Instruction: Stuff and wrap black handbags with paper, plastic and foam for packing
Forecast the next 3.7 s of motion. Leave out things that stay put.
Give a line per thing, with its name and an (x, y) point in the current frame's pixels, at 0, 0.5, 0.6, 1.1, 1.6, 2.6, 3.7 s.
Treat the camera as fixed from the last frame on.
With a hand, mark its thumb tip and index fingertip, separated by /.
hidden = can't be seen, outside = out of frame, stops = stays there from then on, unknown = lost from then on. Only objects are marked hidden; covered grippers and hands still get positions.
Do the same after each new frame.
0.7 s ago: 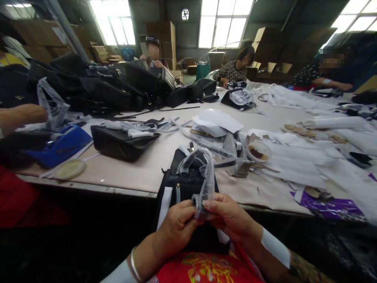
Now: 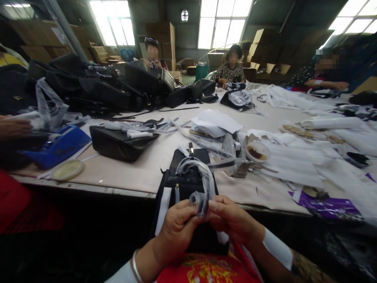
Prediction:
plastic-wrapped handbag strap: (202, 198) (194, 195) (194, 194) (188, 204) (188, 197) (182, 205) (174, 209)
left hand: (202, 215)/(208, 217) (194, 202)/(191, 214) (196, 203)/(192, 213) (194, 224)/(197, 226) (192, 206)/(192, 213) (166, 209)/(161, 209) (177, 218)/(178, 211)
right hand: (208, 203)/(210, 216) (196, 218)/(196, 224) (197, 218)/(196, 224) (190, 206)/(199, 213) (192, 218)/(192, 220) (183, 200)/(192, 204) (174, 216)/(172, 226)

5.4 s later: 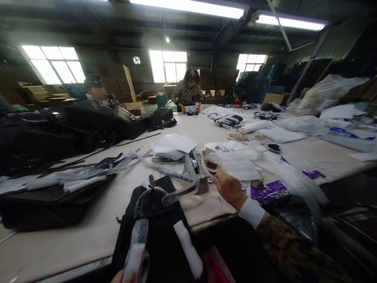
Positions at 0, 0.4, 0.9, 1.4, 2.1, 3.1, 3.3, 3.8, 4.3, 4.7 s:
narrow white paper strip: (209, 170) (214, 184) (207, 195) (204, 202) (202, 201) (203, 203) (203, 201) (202, 200) (202, 203) (208, 200)
right hand: (216, 178)/(216, 181) (225, 202)/(226, 201) (205, 205)/(198, 195) (203, 207)/(205, 203) (198, 204)/(205, 202) (199, 207)/(201, 202) (192, 214)/(199, 203) (194, 209)/(198, 202) (199, 204)/(201, 205) (218, 179)/(221, 181)

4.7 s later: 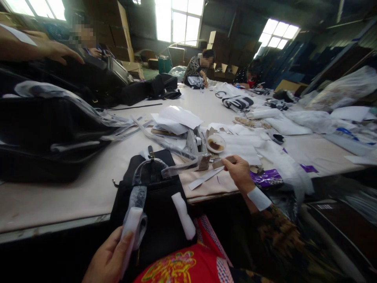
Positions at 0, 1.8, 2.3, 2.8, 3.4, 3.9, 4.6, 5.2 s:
plastic-wrapped handbag strap: (135, 220) hidden hidden (134, 220) (126, 227) (129, 227) (120, 229) (118, 230)
narrow white paper strip: (207, 177) (232, 161) (227, 172) (214, 196) (153, 236) (146, 236) (121, 234) (134, 238)
right hand: (223, 159)/(224, 161) (231, 140)/(223, 144) (224, 162)/(220, 158) (208, 176)/(204, 175) (152, 246)/(159, 256) (153, 237)/(150, 248) (135, 232)/(135, 242) (142, 251)/(132, 231)

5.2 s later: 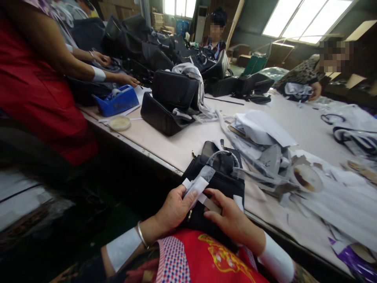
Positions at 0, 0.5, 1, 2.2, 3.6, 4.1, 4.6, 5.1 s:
plastic-wrapped handbag strap: (198, 186) (194, 189) (192, 197) (197, 196) (205, 193) (206, 192) stops
narrow white paper strip: (205, 200) (195, 187) (191, 195) (197, 195) (276, 192) (305, 167) (300, 167) hidden
left hand: (197, 191)/(198, 191) (200, 196)/(198, 197) (200, 198)/(198, 201) (203, 199)/(202, 201) (205, 197)/(201, 194) unknown
right hand: (207, 213)/(203, 194) (201, 193)/(200, 197) (196, 192)/(194, 195) (196, 191)/(198, 197) (274, 192)/(271, 180) (297, 172)/(295, 178) (293, 192)/(291, 197) (207, 201)/(207, 212)

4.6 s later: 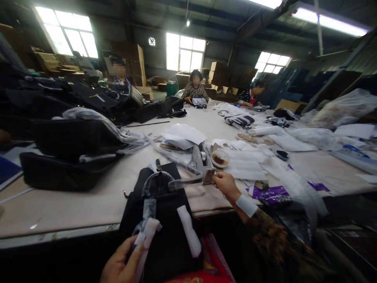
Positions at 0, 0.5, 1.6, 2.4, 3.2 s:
plastic-wrapped handbag strap: (148, 230) (138, 233) (140, 234) (133, 235) (140, 232)
left hand: (144, 242)/(145, 237) (139, 249)/(143, 244) (138, 252)/(143, 245) (133, 253)/(135, 237) (125, 244)/(125, 228)
right hand: (213, 178)/(214, 182) (141, 248)/(144, 262) (143, 250)/(146, 253) (138, 253)/(136, 263) (198, 232)/(194, 231)

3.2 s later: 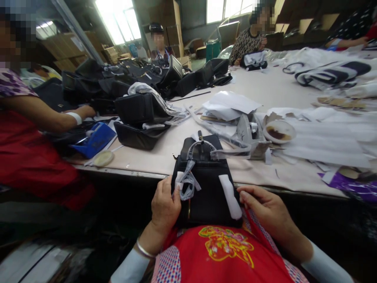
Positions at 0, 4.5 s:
left hand: (178, 187)/(176, 176) (288, 252)/(285, 248)

